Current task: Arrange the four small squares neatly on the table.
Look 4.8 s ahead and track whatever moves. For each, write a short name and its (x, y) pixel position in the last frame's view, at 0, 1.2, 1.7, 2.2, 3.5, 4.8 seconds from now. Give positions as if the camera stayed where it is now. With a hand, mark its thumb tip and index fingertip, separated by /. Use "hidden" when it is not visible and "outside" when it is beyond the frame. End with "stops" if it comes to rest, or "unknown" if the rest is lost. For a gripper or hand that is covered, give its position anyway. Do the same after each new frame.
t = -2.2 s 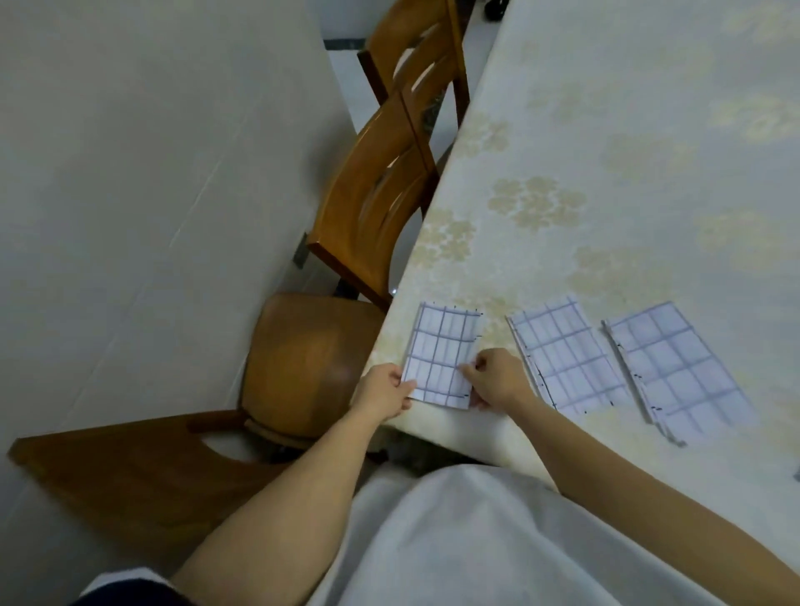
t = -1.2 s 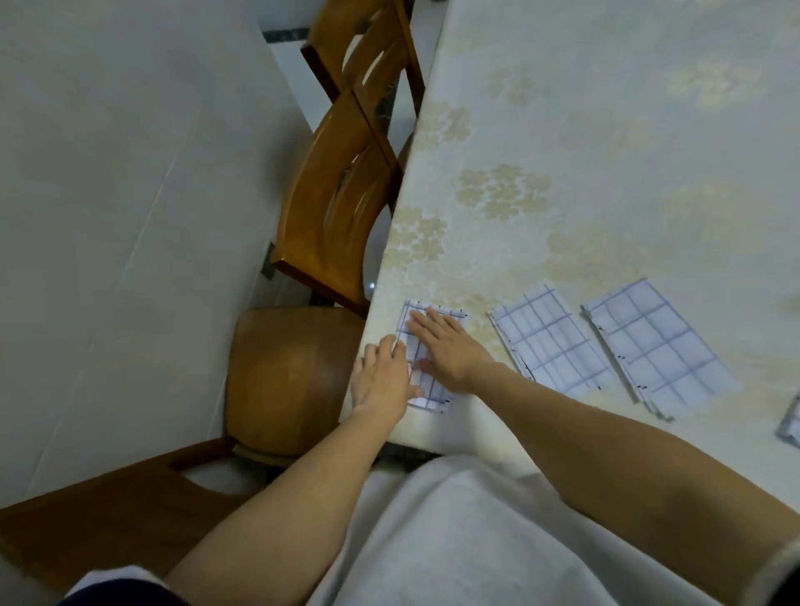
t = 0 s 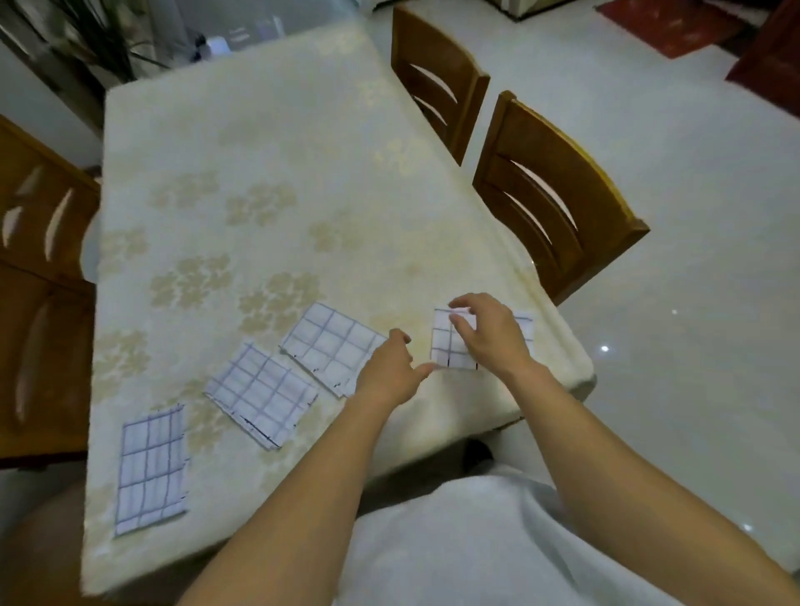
folded grid-patterned paper: (332, 347) (332, 347) (332, 347) (342, 341) (410, 353) (410, 360)
folded grid-patterned paper: (480, 340) (492, 328) stops
left hand: (435, 362)/(406, 340) (486, 344)/(460, 301) (483, 362)/(455, 304) (380, 362)/(331, 334) (412, 393)/(380, 324) (418, 390)/(372, 319)
right hand: (451, 314)/(451, 304) (500, 305)/(501, 312) (490, 334)/(487, 298) (390, 325)/(390, 303) (428, 375)/(412, 319) (435, 380)/(410, 303)

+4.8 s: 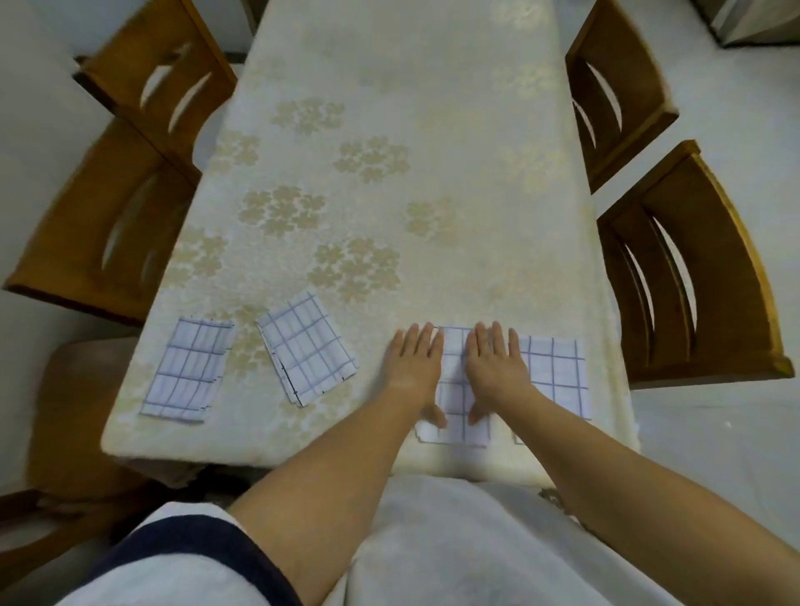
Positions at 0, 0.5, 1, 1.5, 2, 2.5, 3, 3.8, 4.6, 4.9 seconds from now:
folded grid-patterned paper: (188, 369) (188, 369) (188, 369) (188, 369) (188, 369) (188, 369) (188, 369) (208, 359) (276, 358) (278, 359)
folded grid-patterned paper: (306, 349) (293, 360) (342, 367) (362, 368) stops
left hand: (448, 417)/(434, 326) (286, 378)/(274, 323) (337, 389)/(335, 326) (345, 412)/(355, 323) (346, 399)/(361, 311) (430, 435)/(426, 345) (425, 393)/(407, 330) (206, 381)/(187, 343) (241, 352)/(250, 337) (272, 380)/(275, 318)
right hand: (469, 415)/(478, 327) (300, 343)/(326, 342) (362, 359)/(374, 370) (365, 393)/(378, 321) (380, 377)/(405, 317) (454, 417)/(478, 349) (420, 399)/(451, 330) (193, 393)/(216, 345) (277, 392)/(297, 334) (275, 376)/(296, 321)

